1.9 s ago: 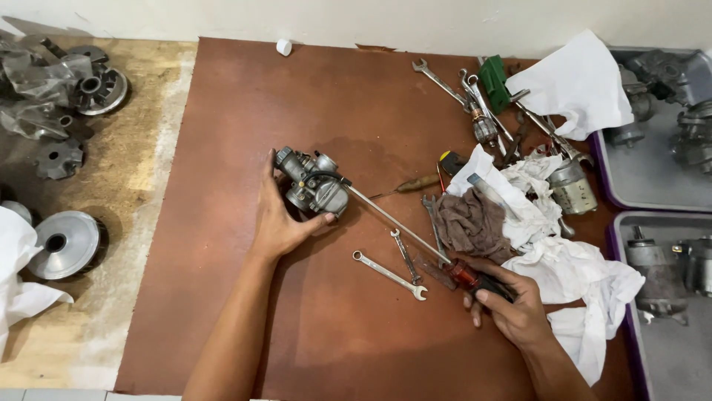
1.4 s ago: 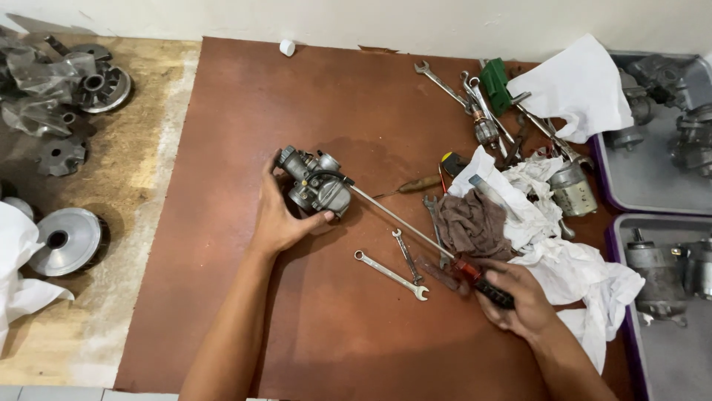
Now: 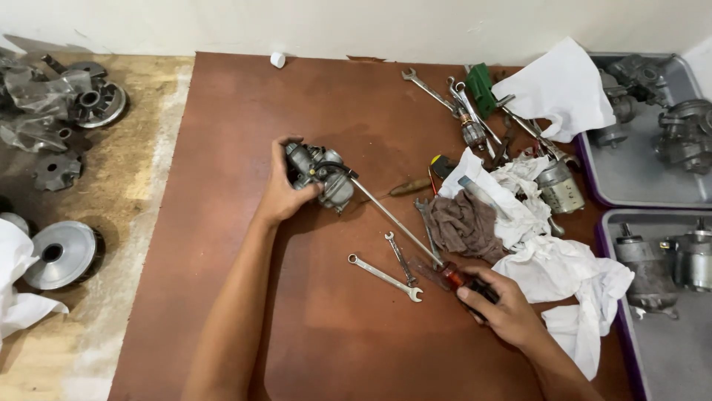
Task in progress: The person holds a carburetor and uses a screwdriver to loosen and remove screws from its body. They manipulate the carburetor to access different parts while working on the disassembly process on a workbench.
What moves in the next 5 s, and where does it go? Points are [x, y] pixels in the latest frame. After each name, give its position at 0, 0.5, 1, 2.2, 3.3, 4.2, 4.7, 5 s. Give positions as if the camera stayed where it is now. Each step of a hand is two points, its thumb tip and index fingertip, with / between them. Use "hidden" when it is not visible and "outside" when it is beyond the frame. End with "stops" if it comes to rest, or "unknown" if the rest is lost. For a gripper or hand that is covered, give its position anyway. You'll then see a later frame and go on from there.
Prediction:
long screwdriver with red and black handle: [425, 247] [412, 258] [403, 259] [404, 250] [400, 260] [398, 252] [406, 244] [409, 242]
right hand: [462, 294]/[454, 277] [460, 290]/[440, 287] [450, 301]/[430, 294] [439, 302]/[453, 279] [435, 314]/[431, 285] [428, 304]/[429, 279] [445, 300]/[445, 265] [446, 296]/[454, 263]

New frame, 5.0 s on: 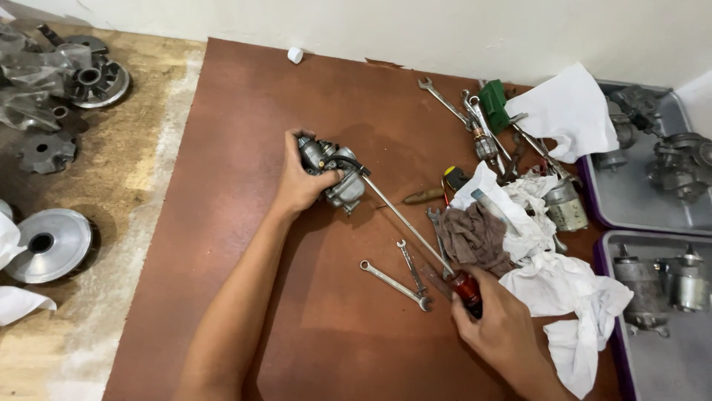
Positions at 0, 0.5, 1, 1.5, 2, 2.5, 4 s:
long screwdriver with red and black handle: [425, 243] [423, 247] [415, 238] [411, 245] [409, 248] stops
right hand: [460, 298]/[470, 266] [440, 271]/[445, 266] [409, 240]/[406, 236] [373, 203]/[373, 203] [374, 201]/[375, 198] [371, 198]/[371, 196] [373, 198]/[376, 194]

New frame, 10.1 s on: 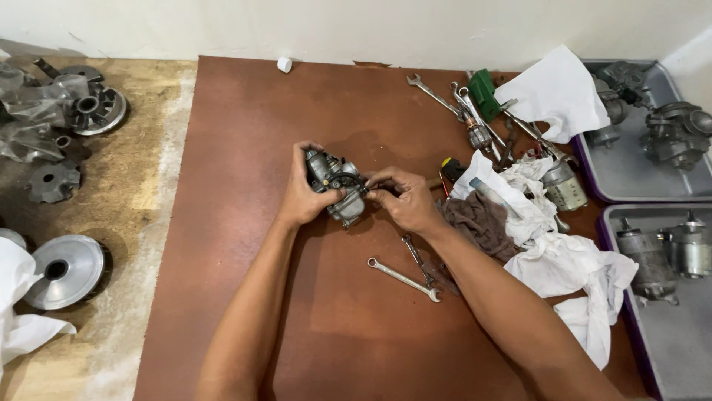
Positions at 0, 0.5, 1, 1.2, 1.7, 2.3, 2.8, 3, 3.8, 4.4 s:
long screwdriver with red and black handle: [421, 251] [421, 251] [421, 251] [423, 248] [428, 242] [434, 237] [443, 242] stops
right hand: [365, 194]/[365, 184] [367, 193]/[367, 186] [370, 198]/[370, 198] [368, 193]/[365, 192] [383, 196]/[383, 189] [402, 216]/[401, 213] [405, 220]/[399, 221] [405, 220]/[400, 221] [406, 220]/[398, 218] [402, 220]/[398, 215]

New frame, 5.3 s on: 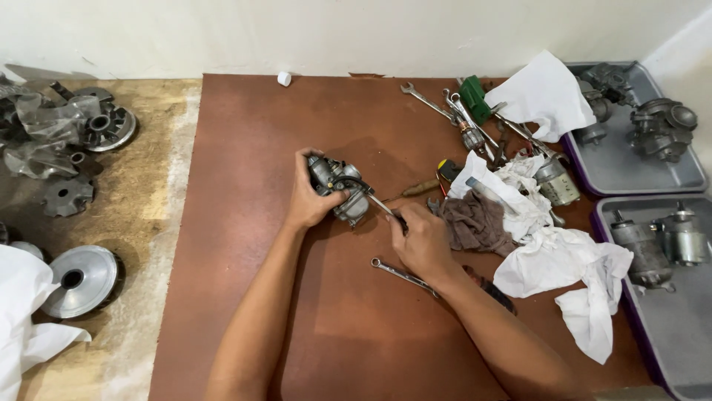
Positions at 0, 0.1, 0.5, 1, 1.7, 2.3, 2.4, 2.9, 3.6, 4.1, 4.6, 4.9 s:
long screwdriver with red and black handle: [441, 251] [443, 252] [438, 253] [440, 256] [441, 258] [441, 256] [441, 256] [443, 257] [443, 258] [445, 260] stops
right hand: [388, 218]/[394, 218] [392, 219]/[398, 218] [386, 216]/[392, 217] [386, 214]/[394, 214] [384, 215]/[388, 215] [380, 211]/[391, 212] [378, 208]/[389, 210] [382, 208]/[389, 207] [381, 211]/[391, 212] [380, 222]/[385, 219] [373, 201]/[372, 200] [371, 198]/[372, 195]

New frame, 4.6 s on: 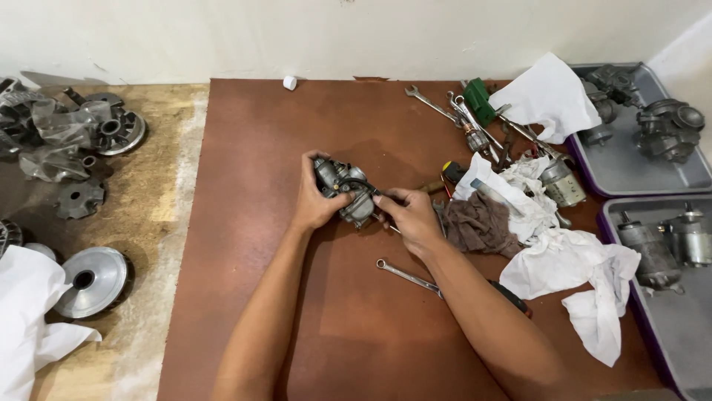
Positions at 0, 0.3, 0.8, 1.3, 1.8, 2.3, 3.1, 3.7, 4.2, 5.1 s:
small metal screw: hidden hidden hidden hidden hidden [388, 204] [392, 242] stops
right hand: [377, 201]/[377, 200] [375, 198]/[376, 195] [380, 202]/[381, 198] [377, 203]/[379, 202] [377, 203]/[380, 203] [389, 205]/[391, 206] [382, 206]/[387, 195] [376, 189]/[379, 183] stops

